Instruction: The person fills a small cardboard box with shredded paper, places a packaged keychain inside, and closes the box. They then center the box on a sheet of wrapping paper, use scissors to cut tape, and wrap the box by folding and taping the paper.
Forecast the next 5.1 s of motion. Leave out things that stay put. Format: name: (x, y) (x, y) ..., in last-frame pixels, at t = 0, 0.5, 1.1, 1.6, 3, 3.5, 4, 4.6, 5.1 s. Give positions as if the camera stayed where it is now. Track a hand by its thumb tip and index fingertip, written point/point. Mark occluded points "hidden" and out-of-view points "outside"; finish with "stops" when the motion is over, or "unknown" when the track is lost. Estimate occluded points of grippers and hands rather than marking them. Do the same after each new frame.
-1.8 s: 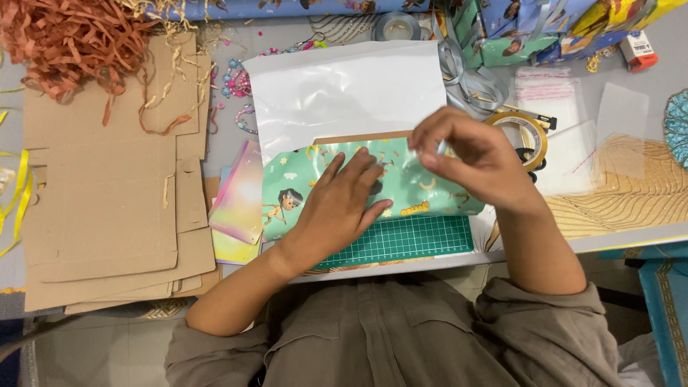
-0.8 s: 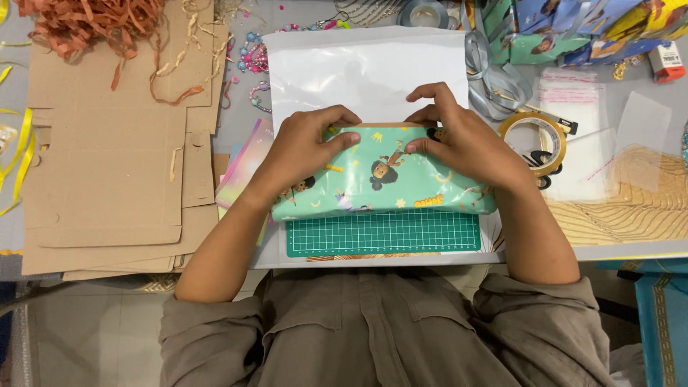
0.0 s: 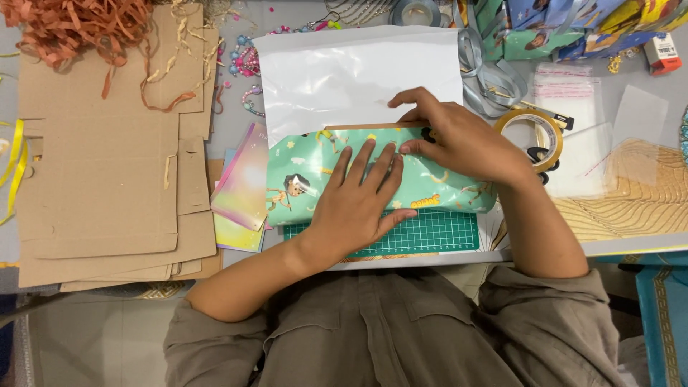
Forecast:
mint green cartoon wrapping paper: (372, 138) (371, 137) (370, 137) (374, 136) (379, 133) (372, 160) (378, 149) (353, 167) (356, 190)
small brown cardboard box: (372, 128) (362, 127) (357, 128) (359, 127) (382, 124) hidden hidden hidden hidden
left hand: (417, 211)/(403, 158) (415, 207)/(403, 160) (414, 205)/(405, 160) (416, 206)/(406, 160) (423, 213)/(405, 157) (413, 205)/(389, 184) (382, 196)/(399, 173) (299, 169)/(317, 176) (335, 184)/(350, 128)
right hand: (401, 153)/(396, 109) (383, 128)/(393, 125) (380, 128)/(391, 129) (382, 129)/(394, 129) (432, 28)/(415, 3) (474, 159)/(461, 152) (425, 208)/(424, 193) (381, 228)/(380, 178) (403, 209)/(410, 179)

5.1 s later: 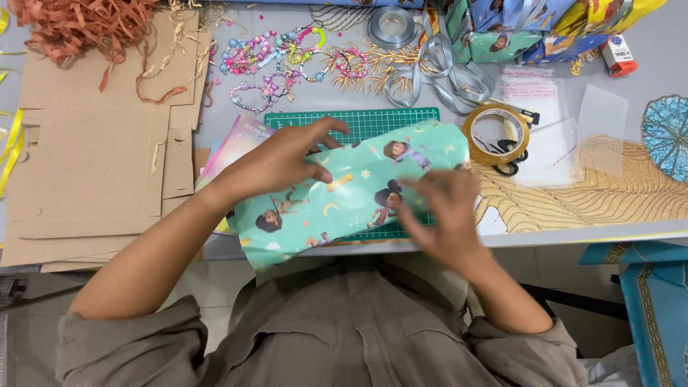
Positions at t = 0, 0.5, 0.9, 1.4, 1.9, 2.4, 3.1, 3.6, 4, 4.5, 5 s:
mint green cartoon wrapping paper: (349, 188) (349, 163) (345, 169) (342, 167) (350, 164) (346, 153) (349, 156) (349, 152) (341, 155) (341, 156) (345, 160)
left hand: (330, 182)/(343, 132) (324, 125)/(328, 98) (258, 148)/(236, 130) (251, 148)/(223, 119) (333, 145)/(329, 120) (338, 132)/(325, 111) (337, 130)/(323, 111) (299, 102)/(286, 80) (252, 205)/(204, 158) (238, 174)/(220, 137) (326, 158)/(326, 136)
right hand: (393, 207)/(398, 178) (405, 150)/(409, 128) (395, 163)/(380, 144) (369, 163)/(367, 118) (367, 156)/(370, 117) (368, 144)/(366, 111) (367, 106)/(378, 110) (367, 103)/(377, 106) (363, 111)/(376, 111) (361, 112)/(373, 113) (406, 101)/(411, 99)

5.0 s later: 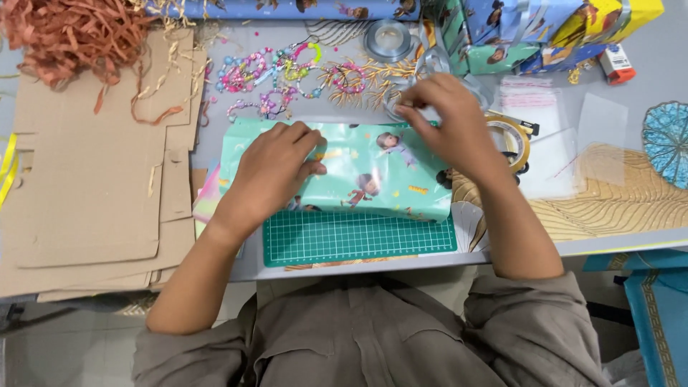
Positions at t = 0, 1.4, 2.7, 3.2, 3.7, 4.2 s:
mint green cartoon wrapping paper: (339, 170) (339, 174) (354, 178) (351, 179) (353, 180) (352, 171)
left hand: (320, 168)/(319, 147) (253, 166)/(247, 153) (330, 172)/(328, 134) (328, 163)/(332, 135) (333, 162)/(338, 136) (360, 178)/(356, 155)
right hand: (398, 111)/(403, 109) (423, 167)/(426, 155) (427, 151)/(423, 134) (391, 160)/(402, 154) (371, 161)/(379, 150) (360, 154)/(361, 133)

